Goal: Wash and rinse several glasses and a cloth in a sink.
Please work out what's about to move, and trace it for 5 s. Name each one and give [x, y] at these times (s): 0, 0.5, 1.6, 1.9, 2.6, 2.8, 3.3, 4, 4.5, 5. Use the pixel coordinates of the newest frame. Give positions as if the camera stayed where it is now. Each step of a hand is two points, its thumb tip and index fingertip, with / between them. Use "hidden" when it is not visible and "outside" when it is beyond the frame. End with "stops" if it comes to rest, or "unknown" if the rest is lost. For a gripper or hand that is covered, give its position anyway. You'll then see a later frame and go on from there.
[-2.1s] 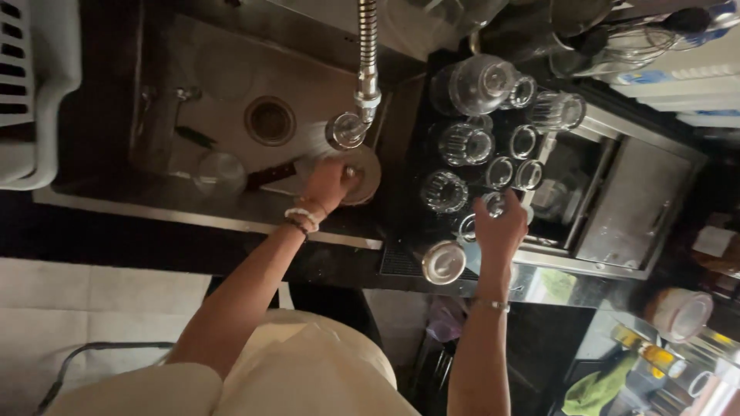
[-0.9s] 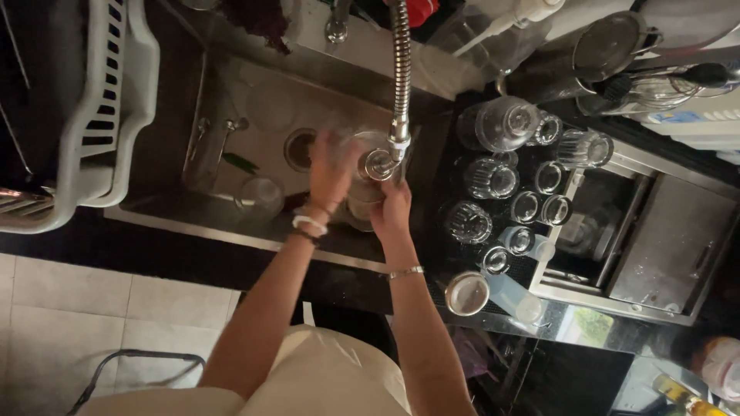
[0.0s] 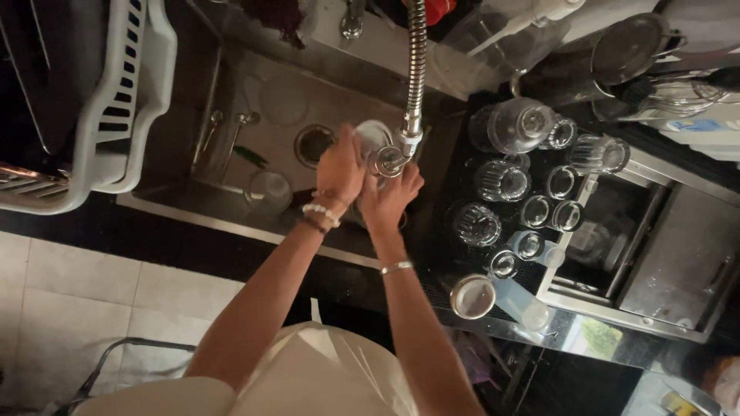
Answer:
steel citrus juicer top: [370, 143] [365, 145] [296, 171] [160, 138] outside [35, 128] stops
small two-handled steel pot: hidden hidden hidden hidden [365, 189] [367, 199] [376, 171] [358, 162] [351, 172] [358, 159]
left hand: [361, 132]/[354, 134] [352, 142]/[350, 141] [287, 170]/[304, 176] [186, 165]/[169, 113] [83, 147]/outside [117, 185]/outside [316, 201]/[297, 181] [338, 159]/[338, 140] [334, 164]/[336, 155] [348, 157]/[343, 154]
right hand: [371, 165]/[396, 151] [368, 168]/[367, 159] [325, 210]/[304, 190] [350, 219]/[349, 187] [388, 216]/[398, 210] [388, 207]/[398, 206] [388, 197]/[392, 199] [370, 165]/[372, 153] [375, 178]/[376, 165] [384, 172]/[385, 162]

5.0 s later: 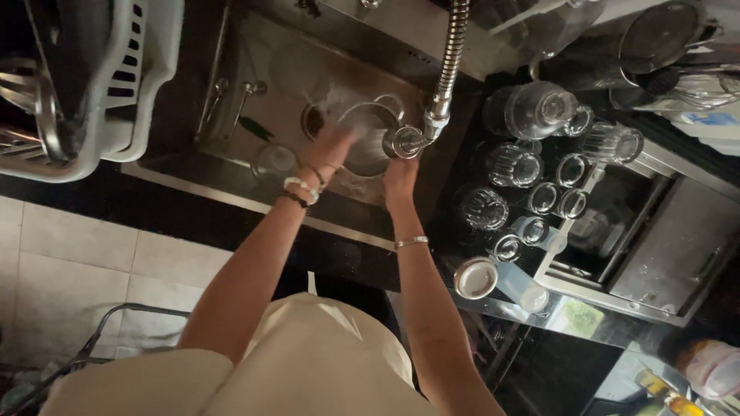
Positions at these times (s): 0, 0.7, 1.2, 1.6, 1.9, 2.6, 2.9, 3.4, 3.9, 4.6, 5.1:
small two-handled steel pot: [368, 139] [365, 147] [379, 151] [372, 156] [433, 177] [516, 174] stops
large wooden-handled knife: [327, 163] [327, 163] [327, 163] [327, 163] [327, 163] [327, 163] [327, 163] [327, 163] [338, 166] [346, 158] [357, 139]
tall clear drinking glass: [274, 164] [274, 164] [274, 164] [274, 164] [274, 164] [274, 164] [278, 152] [367, 132] [375, 131] stops
left hand: [357, 136]/[352, 133] [354, 136]/[343, 120] [373, 170]/[384, 176] [353, 172]/[369, 181] [352, 153]/[364, 163] [296, 161]/[269, 118] [305, 173]/[292, 124] [364, 152]/[383, 114] [306, 166]/[303, 163] [296, 178]/[302, 179] [313, 168]/[320, 167]
right hand: [394, 153]/[394, 143] [388, 157]/[388, 143] [404, 125]/[412, 102] [394, 124]/[396, 118] [450, 163]/[470, 159] [566, 205]/[600, 198] [403, 189]/[405, 173] [389, 204]/[386, 195] [400, 195]/[401, 186] [397, 213]/[396, 203] [393, 211]/[392, 201]

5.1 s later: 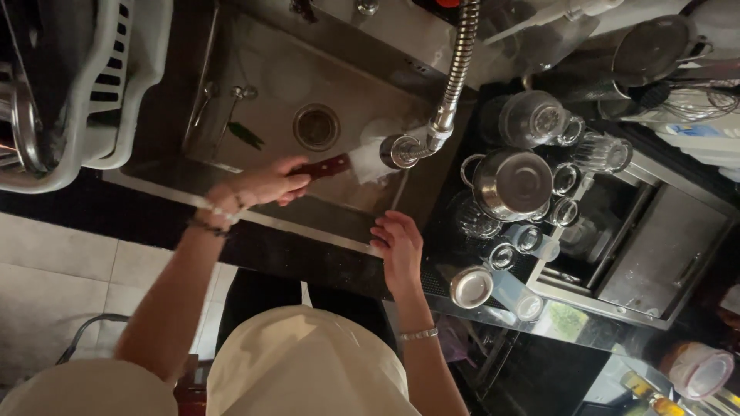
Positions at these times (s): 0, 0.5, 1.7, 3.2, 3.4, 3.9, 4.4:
large wooden-handled knife: [356, 163] [338, 170] [477, 281] outside outside outside outside
left hand: [310, 180]/[316, 178] [252, 194]/[268, 170] [321, 187]/[335, 162] [368, 186]/[374, 187] [366, 192]/[373, 188] [363, 205]/[370, 196] [363, 210]/[370, 201]
right hand: [389, 223]/[388, 213] [381, 203]/[362, 201] [470, 287]/[460, 277] outside outside outside outside

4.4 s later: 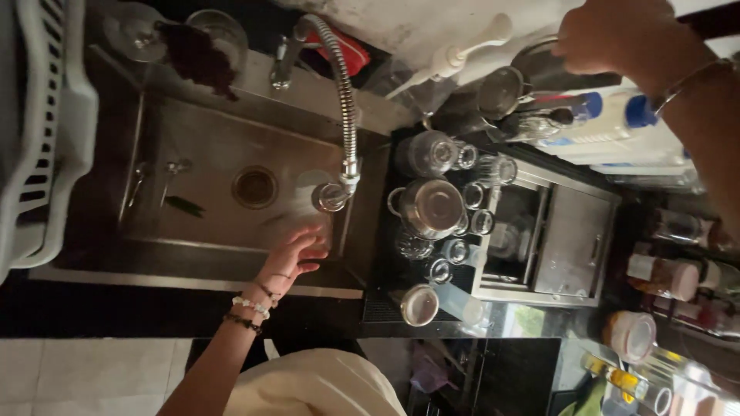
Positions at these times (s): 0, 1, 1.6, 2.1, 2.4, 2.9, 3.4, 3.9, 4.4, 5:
large wooden-handled knife: [607, 55] [550, 67] stops
tall clear drinking glass: [312, 192] [307, 193] [301, 199] [278, 208] [307, 192] [307, 196] [302, 198] [301, 202] [300, 168] [390, 250]
left hand: [312, 237]/[318, 228] [287, 217]/[279, 200] [291, 230]/[263, 186] [286, 239]/[258, 212] [276, 244]/[259, 220] [277, 238]/[265, 220] [283, 226]/[280, 228] [289, 182]/[306, 181] [324, 180]/[298, 153] [376, 281]/[379, 222]
right hand: [564, 61]/[576, 57] [311, 219]/[330, 161] [298, 212]/[311, 201] [292, 198]/[273, 196] [294, 212]/[309, 173] [292, 216]/[312, 180] [296, 215]/[307, 186] [291, 222]/[313, 180] [339, 255]/[340, 233] [365, 258]/[389, 227]

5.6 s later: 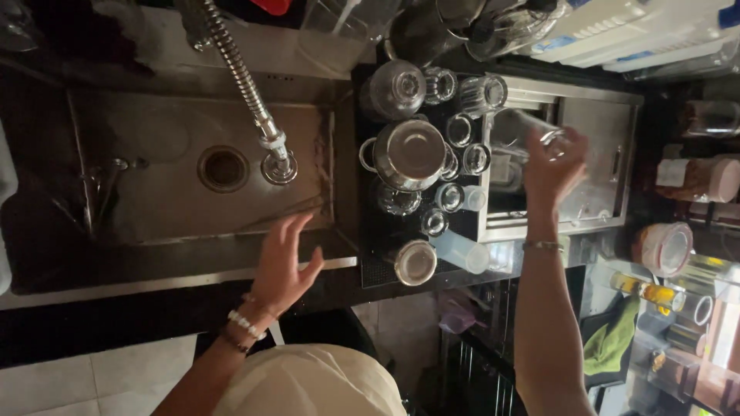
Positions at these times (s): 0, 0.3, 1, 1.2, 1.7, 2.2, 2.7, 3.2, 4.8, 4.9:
tall clear drinking glass: [526, 136] [514, 129] [495, 129] stops
thin metal tongs: [287, 213] [287, 213] [287, 201] [271, 193] [261, 194] [273, 192] [358, 143] [505, 59] hidden hidden
left hand: [321, 249]/[308, 213] [283, 238]/[273, 207] [264, 211]/[263, 212] [261, 211]/[266, 197] [263, 202]/[264, 196] [271, 197]/[270, 193] [308, 229]/[320, 222] [293, 243]/[299, 236] [262, 203]/[259, 181] [254, 197]/[253, 177]
right hand: [541, 130]/[566, 127] [506, 125]/[531, 118] [555, 127]/[563, 118] [460, 216]/[464, 201] [255, 179]/[261, 180] [288, 210]/[285, 192] [439, 190]/[433, 182] [526, 60]/[515, 58] [313, 271]/[313, 265] [314, 271]/[313, 265]

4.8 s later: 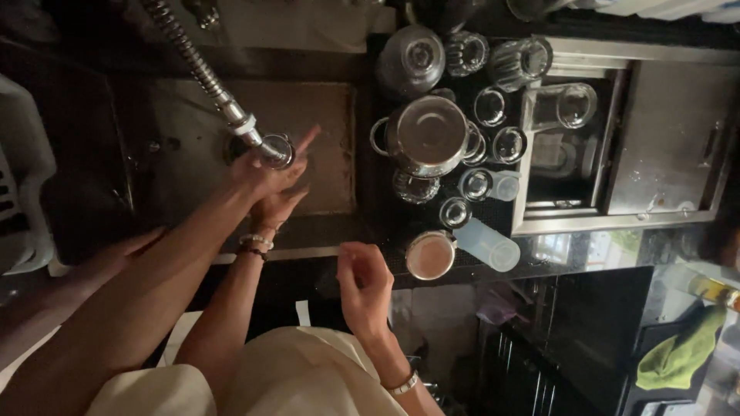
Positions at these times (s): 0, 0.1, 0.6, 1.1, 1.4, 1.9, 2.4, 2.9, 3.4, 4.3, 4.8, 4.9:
tall clear drinking glass: [277, 176] [276, 175] [278, 174] [284, 155] [279, 155] [286, 154] [292, 157] [266, 164] [262, 178] [292, 141] [292, 152] [293, 154]
left hand: [299, 182]/[295, 160] [290, 176]/[289, 155] [284, 181]/[283, 163] [306, 179]/[278, 132] [303, 176]/[269, 131] [302, 184]/[272, 135] [271, 200]/[247, 164] [238, 172]/[227, 161] [250, 195]/[229, 181] [265, 202]/[258, 191] [268, 197]/[266, 192] [271, 199]/[270, 194]
right hand: [343, 256]/[343, 250] [344, 257]/[343, 250] [330, 231]/[331, 217] [268, 177]/[295, 121] [266, 188]/[272, 136] [270, 182]/[278, 148] [278, 177]/[295, 151] [312, 147]/[293, 156] [290, 151]/[297, 136] [280, 156]/[289, 109] [277, 165]/[289, 115] [278, 164]/[298, 119]

